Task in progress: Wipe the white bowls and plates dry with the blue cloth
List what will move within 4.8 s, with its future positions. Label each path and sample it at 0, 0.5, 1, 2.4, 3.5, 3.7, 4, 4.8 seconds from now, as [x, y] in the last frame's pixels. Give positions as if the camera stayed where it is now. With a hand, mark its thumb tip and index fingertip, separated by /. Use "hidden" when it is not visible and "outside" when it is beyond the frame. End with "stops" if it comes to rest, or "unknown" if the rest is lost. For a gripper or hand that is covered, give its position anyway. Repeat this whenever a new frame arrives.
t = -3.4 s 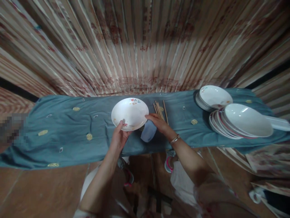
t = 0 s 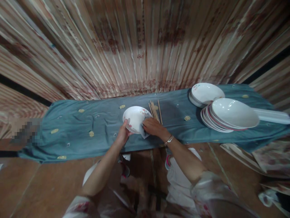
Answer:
light blue cloth: [144, 130] [135, 132] [129, 122] [128, 126] [142, 124] [142, 128] [133, 128] [130, 117]
left hand: [128, 118]/[132, 118] [124, 124]/[132, 122] [124, 127]/[130, 122] [123, 127]/[130, 123] [126, 126]/[131, 121] [125, 126]/[131, 121] [125, 126]/[133, 122] [128, 126]/[134, 123]
right hand: [144, 126]/[145, 126] [134, 132]/[132, 133] [132, 124]/[130, 123] [128, 129]/[122, 126] [146, 124]/[143, 124] [145, 129]/[143, 129] [139, 132]/[135, 131] [132, 118]/[127, 112]

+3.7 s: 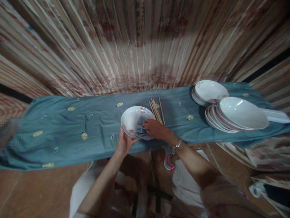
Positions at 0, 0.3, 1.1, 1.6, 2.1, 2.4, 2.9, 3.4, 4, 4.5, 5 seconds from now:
light blue cloth: [143, 128] [133, 128] [130, 117] [143, 117] [147, 127] [146, 133] [127, 131] [139, 141] [135, 129] [145, 130] [140, 139]
left hand: [123, 126]/[129, 121] [124, 126]/[132, 121] [128, 127]/[133, 123] [127, 128]/[133, 124] [126, 127]/[133, 123] [124, 126]/[132, 121] [124, 127]/[130, 122] [127, 126]/[134, 123] [130, 128]/[132, 123] stops
right hand: [146, 129]/[143, 129] [140, 133]/[135, 132] [132, 117]/[125, 110] [149, 114]/[146, 106] [151, 123]/[149, 123] [148, 127]/[147, 128] [128, 127]/[126, 124] [137, 136]/[133, 138] [134, 125]/[127, 121] [146, 126]/[145, 124] [140, 135]/[139, 137]

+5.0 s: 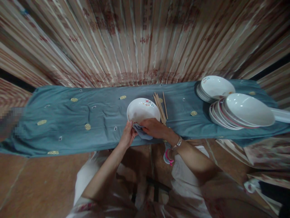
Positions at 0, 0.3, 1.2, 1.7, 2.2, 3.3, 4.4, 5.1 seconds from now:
light blue cloth: [142, 131] [138, 129] [145, 114] [148, 128] [140, 123] [134, 123] [151, 111] [146, 126]
right hand: [143, 128]/[142, 129] [137, 124]/[130, 123] [146, 109]/[144, 107] [149, 123]/[149, 123] [141, 119]/[137, 117] [137, 123]/[128, 117] [155, 109]/[152, 100] [147, 127]/[145, 123]

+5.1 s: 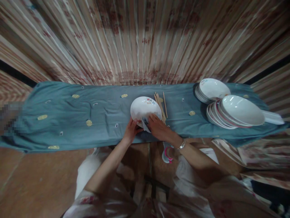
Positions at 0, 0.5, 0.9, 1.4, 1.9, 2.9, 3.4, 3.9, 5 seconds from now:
white floral bowl: [146, 111] [145, 111] [142, 104] [146, 114] [143, 114] [137, 111] [136, 113] [137, 112] [139, 109]
light blue cloth: [146, 124] [136, 122] [148, 108] [158, 104] [153, 96] [134, 108] [142, 105] [134, 108] [137, 106]
left hand: [138, 119]/[137, 113] [133, 115]/[137, 114] [132, 112]/[130, 106] [127, 110]/[129, 109] [129, 114]/[130, 117] [137, 116]/[135, 116] [136, 120]/[134, 114] [142, 122]/[138, 120] [144, 120]/[140, 116]
right hand: [147, 125]/[146, 121] [141, 125]/[138, 123] [146, 111]/[148, 113] [157, 106]/[158, 110] [149, 93]/[156, 103] [132, 121]/[126, 106] [141, 103]/[136, 92] [131, 117]/[129, 97] [136, 111]/[130, 96]

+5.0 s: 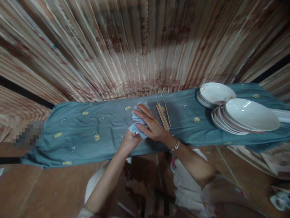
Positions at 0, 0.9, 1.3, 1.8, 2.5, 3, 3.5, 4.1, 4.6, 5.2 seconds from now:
white floral bowl: [141, 122] [139, 122] [132, 122] [131, 123] [129, 124] [131, 124] [135, 125] [137, 124] [139, 121] [140, 124]
light blue cloth: [139, 121] [138, 117] [141, 117] [136, 121] [136, 120] [133, 137] [133, 121] [144, 116] [148, 114] [149, 112]
left hand: [147, 133]/[143, 129] [138, 125]/[140, 130] [125, 118]/[133, 119] unknown
right hand: [138, 125]/[132, 112] [138, 119]/[134, 107] [141, 113]/[138, 108] [134, 125]/[134, 115] [134, 125]/[133, 115] [133, 135]/[128, 126] [129, 122]/[124, 114] [142, 105]/[139, 109] [148, 104]/[147, 112] [145, 107]/[144, 106]

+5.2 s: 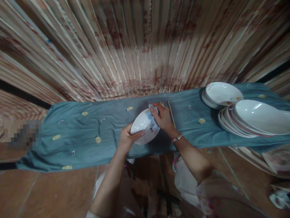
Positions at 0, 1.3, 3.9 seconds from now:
light blue cloth: [154, 113] hidden [141, 122]
left hand: [145, 133]/[142, 127] [141, 137]/[140, 134] [128, 121]/[136, 124]

